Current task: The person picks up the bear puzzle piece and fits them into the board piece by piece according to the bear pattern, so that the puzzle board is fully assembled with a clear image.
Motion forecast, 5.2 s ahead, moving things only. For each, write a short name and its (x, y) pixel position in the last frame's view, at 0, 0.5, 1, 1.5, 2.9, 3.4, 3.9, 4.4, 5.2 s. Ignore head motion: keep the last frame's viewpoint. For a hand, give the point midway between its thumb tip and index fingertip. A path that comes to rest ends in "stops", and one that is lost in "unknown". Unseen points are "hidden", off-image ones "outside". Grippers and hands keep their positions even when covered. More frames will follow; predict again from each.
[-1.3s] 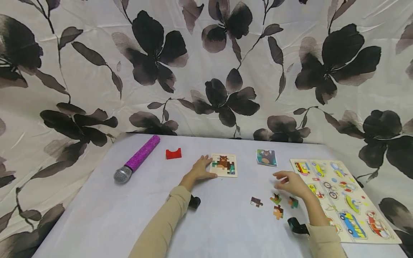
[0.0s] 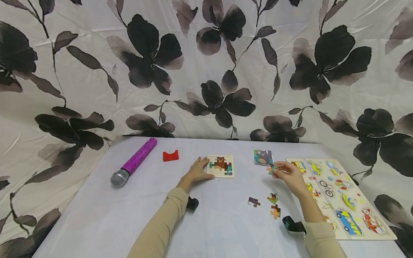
teal and orange puzzle piece: (272, 169) (252, 155) (239, 155) (228, 160) (212, 168) stops
right hand: (266, 167) (248, 153) (234, 153) (221, 158) (205, 166) stops

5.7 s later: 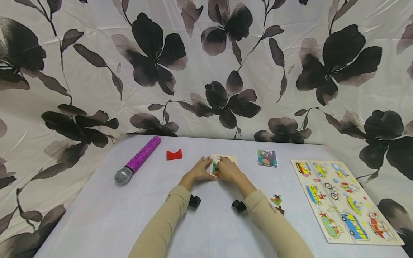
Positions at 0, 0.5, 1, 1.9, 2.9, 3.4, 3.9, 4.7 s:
green and brown puzzle piece: (277, 200) (277, 200) (277, 200) (276, 199) (257, 169) (242, 161) (233, 160) (224, 155)
right hand: (209, 172) (210, 172) (235, 168) (265, 200) (254, 166) (240, 158) (232, 157) (221, 153)

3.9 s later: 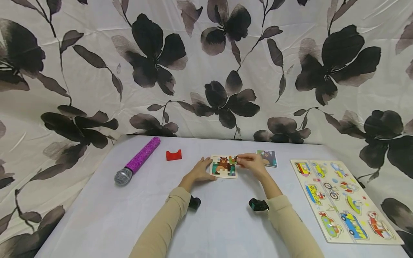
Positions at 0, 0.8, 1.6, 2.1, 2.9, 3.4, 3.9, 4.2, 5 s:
green and brown puzzle piece: (232, 160) (224, 155) (217, 157) (216, 159) stops
right hand: (231, 157) (221, 154) (211, 154) (209, 157) (210, 159) (218, 155) (248, 167) (257, 179) (248, 200)

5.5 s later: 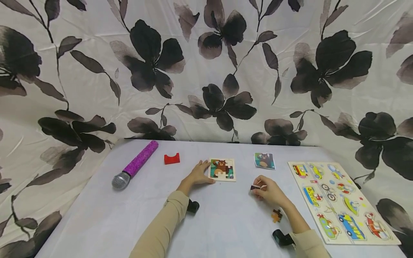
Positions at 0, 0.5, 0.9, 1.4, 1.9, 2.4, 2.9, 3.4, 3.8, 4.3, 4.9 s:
dark purple puzzle piece: (256, 188) (251, 165) (248, 157) (241, 156) (236, 158) (231, 161) stops
right hand: (246, 187) (243, 163) (240, 156) (233, 154) (229, 156) (223, 159) (223, 161) (222, 163) (224, 165) (239, 164) (265, 185)

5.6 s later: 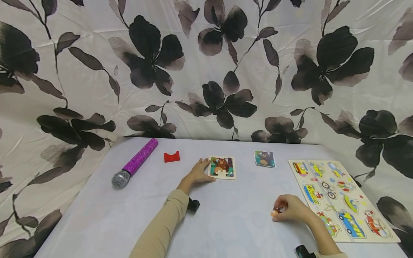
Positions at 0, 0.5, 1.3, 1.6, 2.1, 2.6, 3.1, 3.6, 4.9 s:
orange and brown puzzle piece: (276, 212) (275, 195) (243, 162) (238, 160) (232, 163) (224, 165) (220, 169) stops
right hand: (267, 212) (265, 194) (239, 159) (234, 158) (228, 162) (221, 163) (216, 167) (213, 169) (215, 171)

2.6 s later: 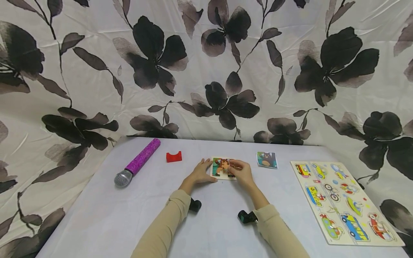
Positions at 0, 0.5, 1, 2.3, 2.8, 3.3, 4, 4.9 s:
right hand: (223, 164) (219, 167) (215, 170) stops

